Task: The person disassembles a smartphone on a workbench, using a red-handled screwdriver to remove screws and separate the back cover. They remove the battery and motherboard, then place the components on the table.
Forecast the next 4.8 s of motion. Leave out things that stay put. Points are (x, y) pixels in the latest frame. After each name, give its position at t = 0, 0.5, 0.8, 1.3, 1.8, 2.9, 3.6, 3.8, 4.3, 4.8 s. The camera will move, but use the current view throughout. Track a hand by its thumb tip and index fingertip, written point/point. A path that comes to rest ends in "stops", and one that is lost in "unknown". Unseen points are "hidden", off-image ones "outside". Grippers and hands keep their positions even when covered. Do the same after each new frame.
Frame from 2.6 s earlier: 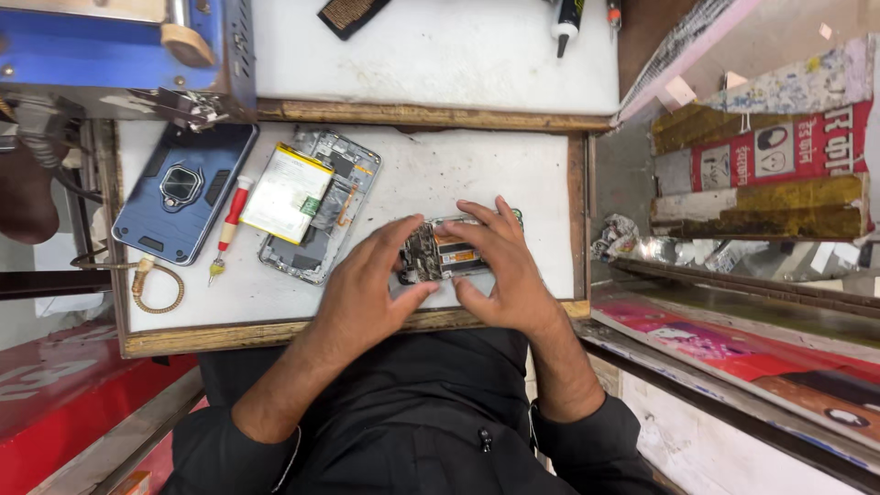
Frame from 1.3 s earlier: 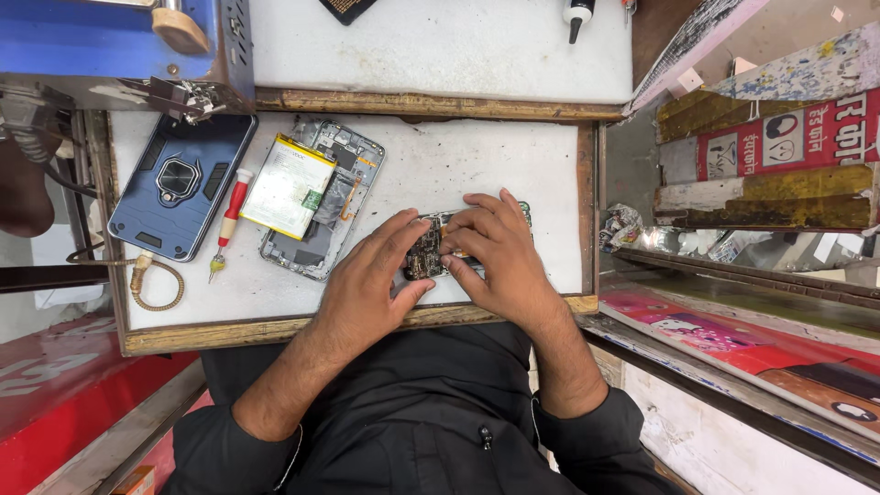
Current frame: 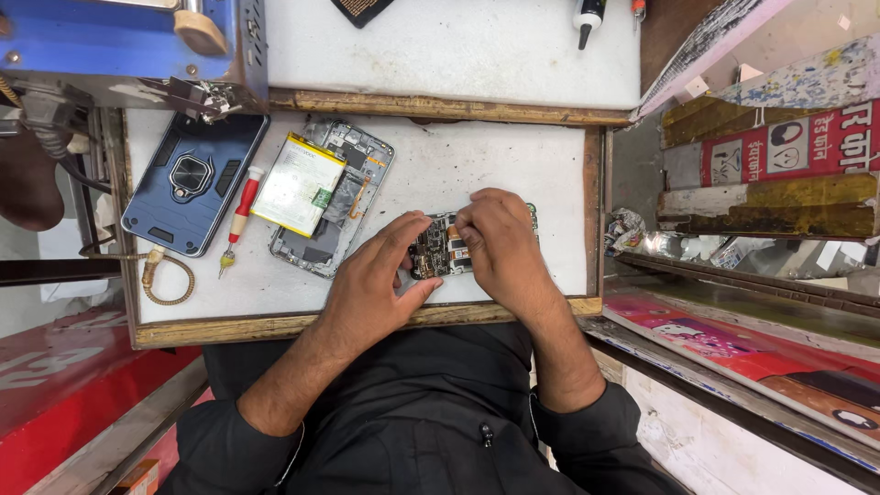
small phone motherboard: (430, 249) (433, 253) (432, 251) (414, 233) (369, 214) (365, 208) (358, 207) (350, 215) (363, 217) (364, 219)
left hand: (437, 287)/(424, 218) (456, 277)/(451, 211) (468, 283)/(462, 207) (431, 275)/(411, 194) (317, 197)/(374, 184) (336, 198)/(364, 178) (306, 195)/(346, 164) (314, 204)/(356, 170) (329, 206)/(360, 166) (329, 207)/(358, 171)
right hand: (463, 228)/(460, 223) (460, 230)/(456, 203) (459, 229)/(459, 211) (458, 226)/(459, 218) (434, 236)/(432, 223) (387, 184)/(384, 168) (406, 184)/(382, 159) (365, 217)/(355, 198) (359, 220)/(361, 207) (361, 218)/(361, 205)

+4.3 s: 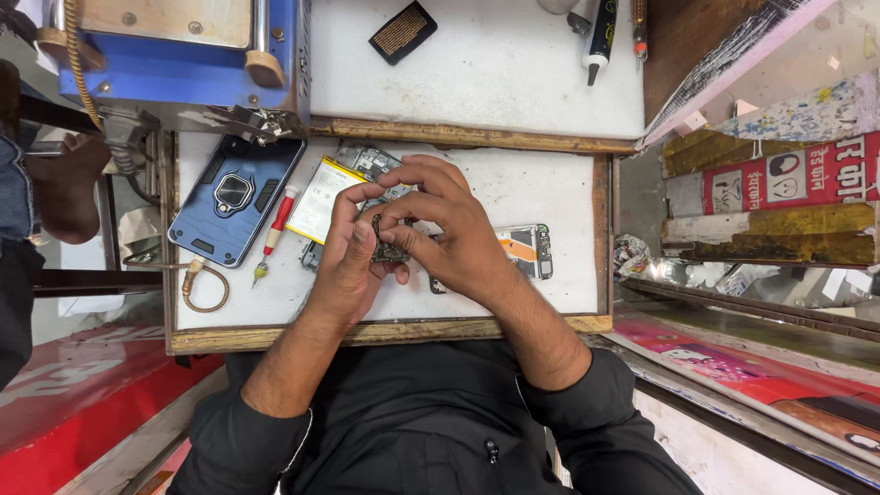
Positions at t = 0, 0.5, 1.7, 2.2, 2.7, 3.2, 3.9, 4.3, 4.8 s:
small phone motherboard: (385, 235) (385, 236) (378, 225) (381, 226) (383, 225) (376, 222) (337, 210) (353, 284) (397, 303)
phone frame with orange flex cables: (502, 256) (502, 256) (502, 256) (502, 256) (502, 256) (502, 256) (502, 256) (488, 257) (538, 206)
left hand: (355, 223)/(381, 188) (355, 224)/(379, 192) (347, 215)/(370, 189) (353, 220)/(366, 187) (358, 222)/(362, 185) (354, 219)/(355, 184) (342, 219)/(333, 166) (308, 277)/(349, 241) (363, 284)/(398, 258)
right hand: (381, 238)/(384, 226) (382, 235)/(383, 224) (378, 256)/(386, 241) (384, 256)/(387, 241) (383, 255)/(385, 241) (383, 250)/(389, 238) (487, 204)/(475, 191) (500, 296)/(498, 236) (539, 241)/(576, 207)

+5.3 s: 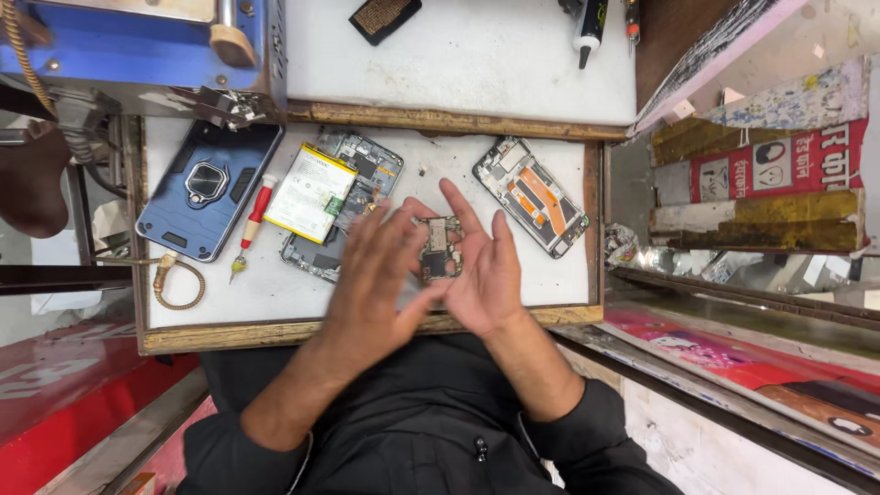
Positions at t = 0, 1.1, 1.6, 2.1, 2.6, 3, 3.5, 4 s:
small phone motherboard: (439, 247) (449, 240) (462, 231) (432, 249) stops
left hand: (440, 294)/(424, 225) (429, 288)/(408, 242) (268, 206)/(256, 187) (263, 238)/(244, 215) (262, 229)/(234, 200) (255, 229)/(242, 215) (212, 235)/(167, 205) (219, 234)/(179, 213)
right hand: (506, 205)/(433, 180) (459, 248)/(458, 224) (467, 245)/(470, 213) (444, 259)/(445, 222) (556, 127)/(566, 95) (578, 59)/(594, 24) (608, 65)/(609, 34) (506, 34)/outside

